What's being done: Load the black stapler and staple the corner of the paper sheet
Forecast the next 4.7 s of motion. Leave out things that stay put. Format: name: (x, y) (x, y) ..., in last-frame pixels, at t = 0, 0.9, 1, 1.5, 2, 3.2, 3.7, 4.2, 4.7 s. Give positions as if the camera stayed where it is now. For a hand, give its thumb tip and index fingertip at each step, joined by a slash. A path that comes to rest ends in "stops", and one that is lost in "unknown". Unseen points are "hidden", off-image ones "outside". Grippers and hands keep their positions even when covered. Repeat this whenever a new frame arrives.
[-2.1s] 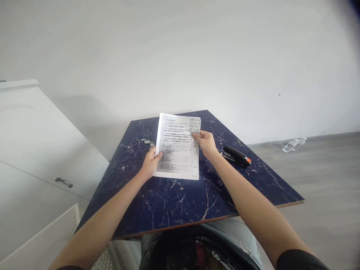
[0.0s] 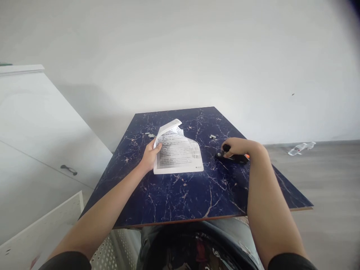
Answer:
black stapler with orange button: (232, 155) (209, 156) (209, 156) (204, 157) (201, 157) (199, 159) (197, 160) (197, 161) (200, 159)
right hand: (225, 157)/(225, 154) (205, 159)/(204, 155) (205, 159)/(204, 156) (202, 161)/(200, 158) (200, 161)/(197, 158) (190, 142)/(192, 149) (188, 144)/(191, 149) (188, 145)/(190, 150) (190, 148)/(190, 150)

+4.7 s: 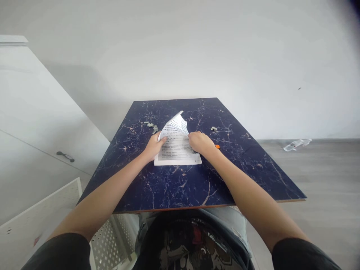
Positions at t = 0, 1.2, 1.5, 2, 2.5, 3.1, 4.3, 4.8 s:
printed paper sheets: (177, 143) (176, 142) (175, 142) (175, 142) (177, 143) (178, 144) (179, 160) (175, 168)
black stapler with orange button: (205, 149) (205, 149) (205, 149) (206, 149) (211, 149) (211, 149) (217, 147) (217, 147)
left hand: (169, 137)/(169, 133) (167, 137)/(168, 133) (166, 137)/(167, 132) (167, 137)/(167, 134) (168, 141)/(169, 138) (170, 143)/(170, 139) (168, 143)/(170, 141) (172, 152)/(178, 148)
right hand: (191, 138)/(191, 141) (196, 132)/(197, 137) (196, 134)/(197, 138) (194, 134)/(197, 142) (201, 133)/(203, 139) (201, 133)/(203, 140) (181, 151)/(177, 155) (187, 160)/(177, 164)

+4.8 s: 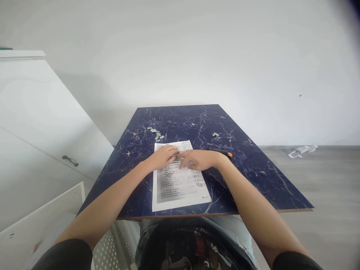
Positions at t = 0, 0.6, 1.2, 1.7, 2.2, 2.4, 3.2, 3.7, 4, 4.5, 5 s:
printed paper sheets: (178, 174) (179, 179) (150, 181) (147, 179) stops
black stapler with orange button: (220, 153) (220, 153) (220, 153) (220, 153) (220, 153) (220, 153) (209, 147) (191, 144) (191, 146) stops
left hand: (175, 158)/(182, 153) (174, 156)/(177, 157) (151, 166)/(160, 151) (148, 172)/(159, 159) (194, 169)/(198, 166) (186, 137)/(185, 141) (183, 148)/(180, 152) (180, 151)/(181, 148) (180, 152)/(182, 149) (181, 154)/(181, 146) (182, 154)/(181, 147)
right hand: (190, 166)/(180, 170) (192, 176)/(177, 170) (167, 183)/(161, 171) (169, 188)/(158, 172) (167, 187)/(161, 176) (181, 179)/(180, 175) (209, 151)/(201, 144) (193, 146)/(186, 137) (191, 148)/(183, 139) (203, 135)/(202, 141) (198, 137)/(202, 144)

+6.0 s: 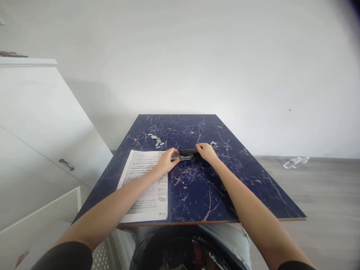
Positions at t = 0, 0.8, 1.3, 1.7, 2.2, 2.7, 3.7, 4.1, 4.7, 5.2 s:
black stapler with orange button: (188, 154) (189, 154) (190, 149) (189, 145) (188, 148) (187, 149) (192, 147) (189, 152) stops
left hand: (180, 160)/(180, 155) (179, 160)/(177, 159) (171, 148)/(170, 146) (171, 147)/(175, 147) (171, 148)/(174, 147) (174, 149)/(175, 149) (172, 148)/(173, 146) (172, 148)/(173, 143) (180, 154)/(177, 150) (184, 160)/(180, 155)
right hand: (197, 145)/(200, 152) (188, 159)/(188, 153) (190, 152)/(191, 147) (195, 146)/(190, 144) (197, 147)/(188, 146) (192, 150)/(185, 150) (196, 146)/(195, 144) (190, 157)/(191, 152) (188, 150)/(188, 142) (184, 158)/(183, 159)

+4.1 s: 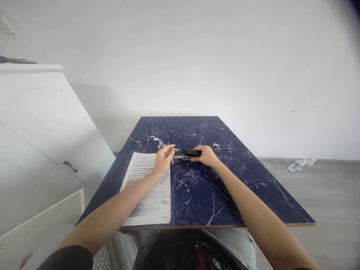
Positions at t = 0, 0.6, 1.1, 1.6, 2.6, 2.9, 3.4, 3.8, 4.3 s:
left hand: (175, 150)/(176, 145) (183, 156)/(180, 152) (187, 163)/(183, 157) (179, 151)/(178, 155) (169, 155)/(169, 152) (171, 155)/(170, 153) (179, 160)/(178, 155) (180, 160)/(180, 154) (181, 161)/(180, 150)
right hand: (192, 159)/(193, 154) (191, 152)/(190, 144) (187, 160)/(186, 161) (210, 139)/(209, 139) (203, 147)/(203, 145) (194, 157)/(194, 151) (191, 157)/(191, 150) stops

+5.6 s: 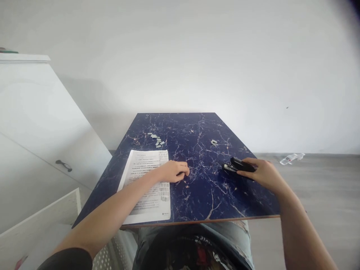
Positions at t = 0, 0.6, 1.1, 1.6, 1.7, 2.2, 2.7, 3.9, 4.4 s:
left hand: (185, 177)/(189, 178) (184, 174)/(187, 177) (175, 157)/(179, 156) (175, 150)/(171, 146) (176, 150)/(171, 147) (178, 154)/(172, 149) (174, 155)/(167, 151) stops
right hand: (238, 171)/(239, 165) (238, 170)/(239, 155) (179, 151)/(178, 154) (176, 161)/(178, 163) stops

